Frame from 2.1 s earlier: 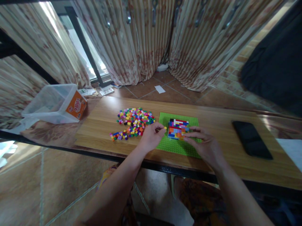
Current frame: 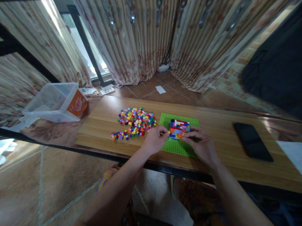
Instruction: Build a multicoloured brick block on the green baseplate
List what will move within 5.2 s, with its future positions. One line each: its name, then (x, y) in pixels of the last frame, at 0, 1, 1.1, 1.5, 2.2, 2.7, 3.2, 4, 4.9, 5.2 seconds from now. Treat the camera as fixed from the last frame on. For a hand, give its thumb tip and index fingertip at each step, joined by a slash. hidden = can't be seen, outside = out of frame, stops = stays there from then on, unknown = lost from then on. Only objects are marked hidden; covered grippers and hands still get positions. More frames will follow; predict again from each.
small yellow brick: (168, 132) (184, 136) (184, 137) (192, 137) (185, 138) (187, 137) hidden hidden hidden hidden
small yellow brick: hidden hidden hidden (171, 129) (170, 131) (170, 131) (170, 131) (179, 135) (174, 134) (176, 134)
left hand: (168, 134)/(168, 137) (187, 140)/(183, 139) (188, 141)/(184, 139) (171, 131)/(171, 131) (170, 133)/(171, 132) (169, 133)/(171, 132) (170, 133)/(173, 132) (180, 139)/(180, 139) (173, 134)/(176, 134) (174, 133)/(176, 135)
right hand: (182, 137)/(183, 137) (184, 137)/(182, 139) (186, 137)/(183, 139) (192, 138)/(190, 139) (185, 138)/(185, 139) (189, 134)/(189, 137) (183, 134)/(188, 137) (180, 137)/(179, 139) (188, 130)/(187, 129) (180, 131)/(186, 126)

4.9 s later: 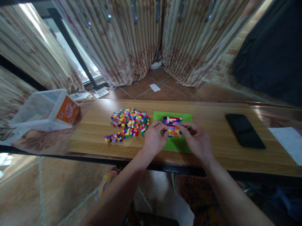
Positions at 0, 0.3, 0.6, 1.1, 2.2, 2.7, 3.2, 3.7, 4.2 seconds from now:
left hand: (166, 132)/(169, 131) (167, 131)/(170, 132) (167, 131)/(170, 134) (156, 129)/(160, 127) (132, 124)/(136, 124) (170, 135)/(171, 135) (171, 134)/(172, 133) (170, 134)/(171, 130) (169, 135)/(171, 130)
right hand: (180, 127)/(180, 126) (173, 128)/(179, 122) (172, 129)/(178, 122) (172, 130)/(177, 124) (180, 126)/(183, 122) (179, 126)/(180, 123) (175, 130)/(178, 123) stops

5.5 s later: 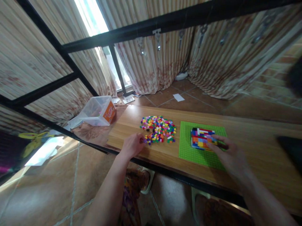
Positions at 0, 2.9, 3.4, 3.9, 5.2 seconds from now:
left hand: (143, 143)/(144, 142) (198, 139)/(193, 131) (202, 140)/(195, 133) (189, 132)/(186, 129) (175, 129)/(175, 133)

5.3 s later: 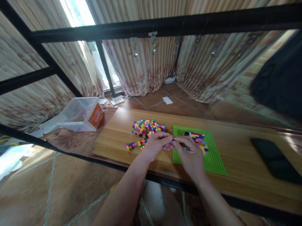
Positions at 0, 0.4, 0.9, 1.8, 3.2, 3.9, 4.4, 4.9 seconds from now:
small purple brick: (173, 139) (192, 147) (206, 149) (205, 149) hidden hidden hidden hidden
small dark purple brick: hidden hidden hidden hidden hidden hidden (177, 137) (202, 152)
left hand: (176, 138)/(174, 140) (194, 144)/(190, 148) (188, 142)/(188, 142) (189, 145)/(188, 144) (142, 138)/(146, 137) (146, 133)/(148, 134) (175, 139)/(178, 140) (210, 158)/(200, 156)
right hand: (174, 142)/(173, 141) (195, 149)/(191, 148) (208, 151)/(205, 149) (205, 152)/(207, 150) (201, 146)/(202, 146) (201, 146)/(202, 146) (209, 145)/(209, 145) (204, 158)/(198, 154)

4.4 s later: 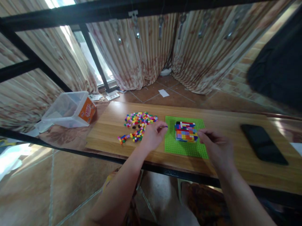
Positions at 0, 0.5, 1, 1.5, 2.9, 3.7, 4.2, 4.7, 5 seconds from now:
green baseplate with multicoloured brick block: (186, 136) (186, 136) (186, 136) (186, 136) (198, 134) (183, 139) (180, 139) (189, 140) (189, 140)
small dark purple brick: (167, 127) (190, 140) (199, 139) (196, 138) hidden hidden hidden hidden hidden
left hand: (165, 129)/(168, 129) (197, 144)/(189, 144) (178, 128)/(177, 130) (177, 131)/(178, 132) (199, 146)/(195, 143) (186, 133)/(185, 124) (182, 133)/(181, 124) (154, 125)/(151, 117) (117, 131)/(112, 128)
right hand: (197, 132)/(198, 132) (192, 145)/(186, 142) (200, 140)/(198, 139) (197, 139)/(197, 138) (194, 135)/(207, 123) (188, 149)/(179, 126) (189, 148)/(181, 126) (188, 141)/(185, 123) (152, 122)/(158, 115)

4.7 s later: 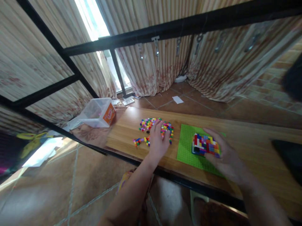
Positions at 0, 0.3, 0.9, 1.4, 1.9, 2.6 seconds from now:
pile of loose multicoloured bricks: (155, 130) (155, 131) (154, 126) (157, 133) (156, 137) (153, 134)
left hand: (168, 131)/(165, 123) (133, 133)/(129, 130) (148, 126)/(146, 122) (148, 114)/(150, 113) (153, 120)/(157, 122) (144, 154)/(144, 150)
right hand: (203, 151)/(200, 131) (166, 128)/(172, 121) (158, 125)/(162, 122) (162, 114)/(162, 113) (155, 119)/(154, 118) (170, 130)/(170, 127)

